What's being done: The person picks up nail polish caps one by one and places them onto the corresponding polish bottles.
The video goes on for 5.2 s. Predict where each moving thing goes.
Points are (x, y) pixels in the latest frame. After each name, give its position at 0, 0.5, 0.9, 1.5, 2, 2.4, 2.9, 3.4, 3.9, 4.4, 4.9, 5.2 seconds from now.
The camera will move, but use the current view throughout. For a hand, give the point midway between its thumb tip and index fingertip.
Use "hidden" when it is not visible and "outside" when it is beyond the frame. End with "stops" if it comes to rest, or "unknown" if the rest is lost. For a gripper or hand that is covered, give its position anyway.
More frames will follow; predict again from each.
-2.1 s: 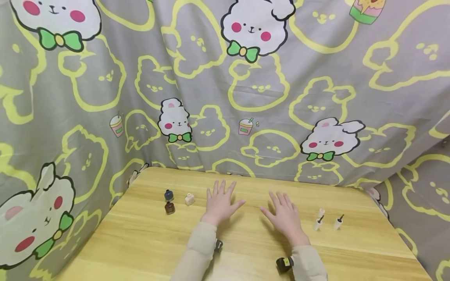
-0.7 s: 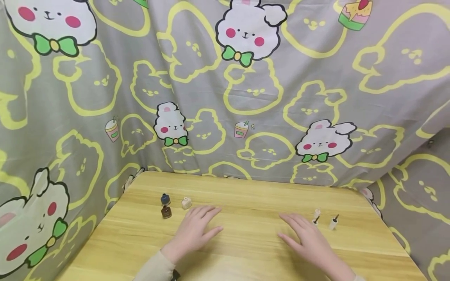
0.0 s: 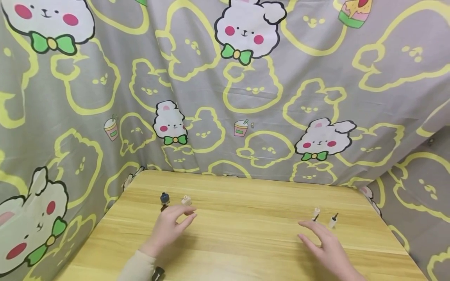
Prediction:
dark red nail polish bottle: (164, 208) (164, 208) (164, 208) (164, 208) (164, 208) (164, 208) (166, 210) (167, 210) (167, 210) (170, 211) (175, 211) (179, 211)
left hand: (195, 214) (180, 211) (170, 206) (154, 198) (159, 204) (163, 210) (165, 212) (165, 212) (166, 212) (168, 212) (175, 213) (179, 214)
right hand: (301, 231) (311, 229) (321, 225) (323, 221) (322, 222) (320, 222) (318, 221) (315, 221) (314, 224) (314, 225) (313, 223) (311, 222)

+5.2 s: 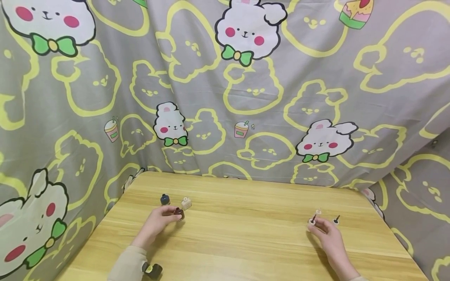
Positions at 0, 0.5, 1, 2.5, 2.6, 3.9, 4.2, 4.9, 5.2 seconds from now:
dark red nail polish bottle: (179, 213) (187, 213) (199, 212) (234, 202) (237, 202) (252, 202) (256, 204) (258, 206) (258, 207)
white nail polish cap with dark brush: (311, 224) (306, 222) (302, 218) (287, 208) (288, 206) (287, 202) (287, 203) (288, 204) (285, 207)
left hand: (179, 215) (187, 215) (201, 213) (236, 203) (238, 203) (256, 204) (260, 207) (263, 208) (265, 210)
right hand: (312, 224) (307, 222) (302, 218) (287, 206) (287, 204) (288, 201) (286, 202) (283, 204) (281, 208)

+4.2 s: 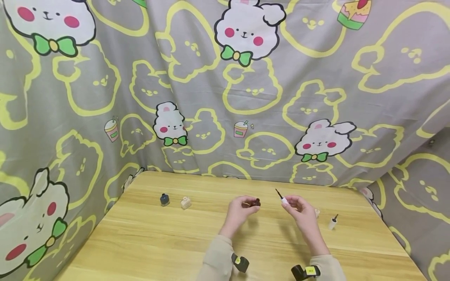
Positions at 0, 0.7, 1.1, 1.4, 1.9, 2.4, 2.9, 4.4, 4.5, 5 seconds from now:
dark red nail polish bottle: (255, 203) (258, 205) (257, 206) (257, 207) (258, 210) (261, 211) (262, 212) (264, 212) stops
white nail polish cap with dark brush: (285, 202) (286, 203) (283, 206) (283, 207) (281, 208) (279, 208) stops
left hand: (259, 206) (263, 208) (264, 209) (264, 210) (266, 211) (268, 214) (269, 215) (272, 215) stops
right hand: (285, 201) (282, 203) (279, 207) (279, 208) (278, 210) (277, 209) (275, 210) (276, 202) (276, 203) (279, 207)

